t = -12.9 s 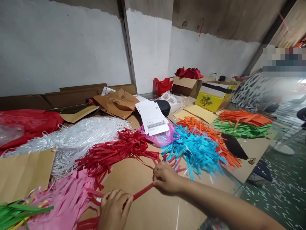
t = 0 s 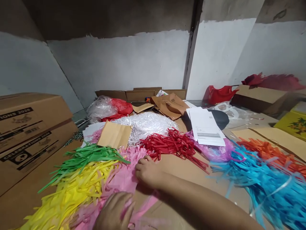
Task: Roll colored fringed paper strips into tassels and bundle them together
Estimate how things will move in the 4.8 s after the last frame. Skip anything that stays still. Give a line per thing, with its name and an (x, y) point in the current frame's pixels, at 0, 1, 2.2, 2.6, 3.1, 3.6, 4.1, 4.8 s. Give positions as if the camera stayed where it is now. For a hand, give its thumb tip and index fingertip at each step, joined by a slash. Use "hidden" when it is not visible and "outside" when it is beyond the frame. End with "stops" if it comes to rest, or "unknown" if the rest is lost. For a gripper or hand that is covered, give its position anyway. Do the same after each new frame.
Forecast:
pink fringed paper strip: (123, 187) (117, 146) (182, 189) (183, 190) (183, 191) (181, 189) (184, 188) (181, 183)
left hand: (135, 205)/(135, 199) (145, 119)/(142, 120) unknown
right hand: (135, 177)/(138, 176) (121, 225)/(129, 201) (201, 207)/(196, 191) (208, 189)/(200, 181) (193, 189)/(196, 196) (189, 184)/(190, 186) (191, 192)/(189, 184) (190, 182)/(190, 183)

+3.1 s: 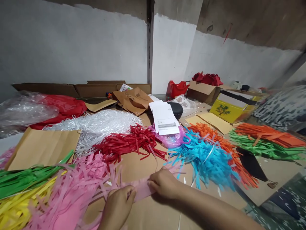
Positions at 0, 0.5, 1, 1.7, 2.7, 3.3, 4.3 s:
pink fringed paper strip: (141, 189) (140, 187) (142, 186) (140, 182) stops
left hand: (132, 189)/(134, 199) (132, 185)/(131, 191) (133, 187)/(138, 189) (131, 185)/(130, 193) (133, 186)/(137, 186) (132, 185)/(133, 188) (133, 184)/(136, 187)
right hand: (150, 184)/(154, 189) (148, 179)/(150, 181) (148, 188)/(147, 180) (149, 177)/(150, 178) (147, 178)/(146, 176) (151, 176)/(152, 178) (147, 177)/(147, 180)

